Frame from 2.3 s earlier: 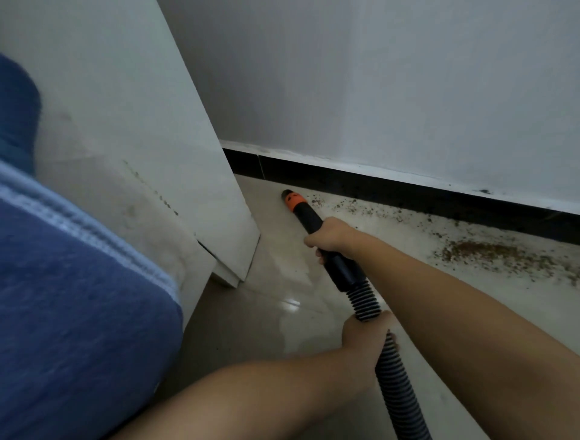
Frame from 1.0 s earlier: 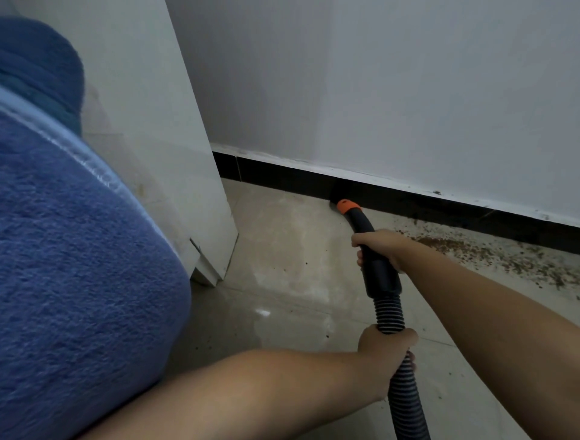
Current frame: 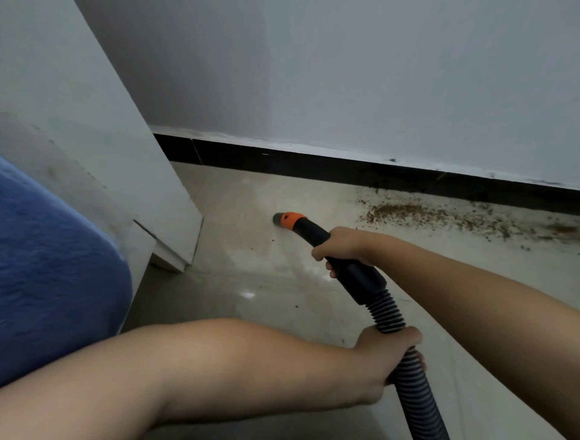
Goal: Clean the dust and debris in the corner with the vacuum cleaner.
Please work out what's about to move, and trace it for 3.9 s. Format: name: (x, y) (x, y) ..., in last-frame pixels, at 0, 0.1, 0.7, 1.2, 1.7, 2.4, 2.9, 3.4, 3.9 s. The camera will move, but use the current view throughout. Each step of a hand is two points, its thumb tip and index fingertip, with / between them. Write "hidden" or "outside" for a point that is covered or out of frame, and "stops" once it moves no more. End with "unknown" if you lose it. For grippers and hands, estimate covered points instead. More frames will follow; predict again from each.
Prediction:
vacuum hose with black and orange nozzle: hidden hidden hidden (452, 324) (480, 328) (420, 319) (478, 310) (437, 307) (448, 298)

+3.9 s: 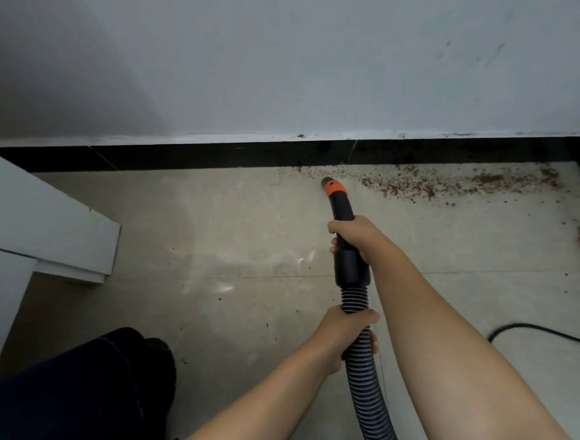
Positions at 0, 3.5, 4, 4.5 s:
vacuum hose with black and orange nozzle: (352, 269) (461, 297) (445, 294) hidden
left hand: (378, 317)/(375, 320) (464, 352)/(457, 351) (455, 355)/(449, 352) unknown
right hand: (327, 231)/(333, 229) (451, 253)/(455, 255) (429, 247)/(434, 248) unknown

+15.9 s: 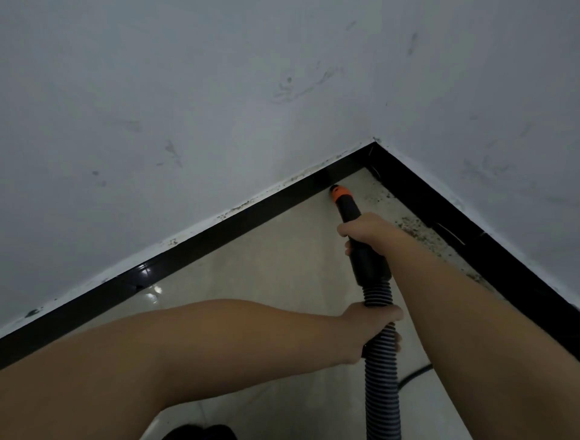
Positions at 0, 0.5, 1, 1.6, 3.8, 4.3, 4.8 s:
vacuum hose with black and orange nozzle: hidden hidden hidden hidden hidden (359, 391) (412, 438)

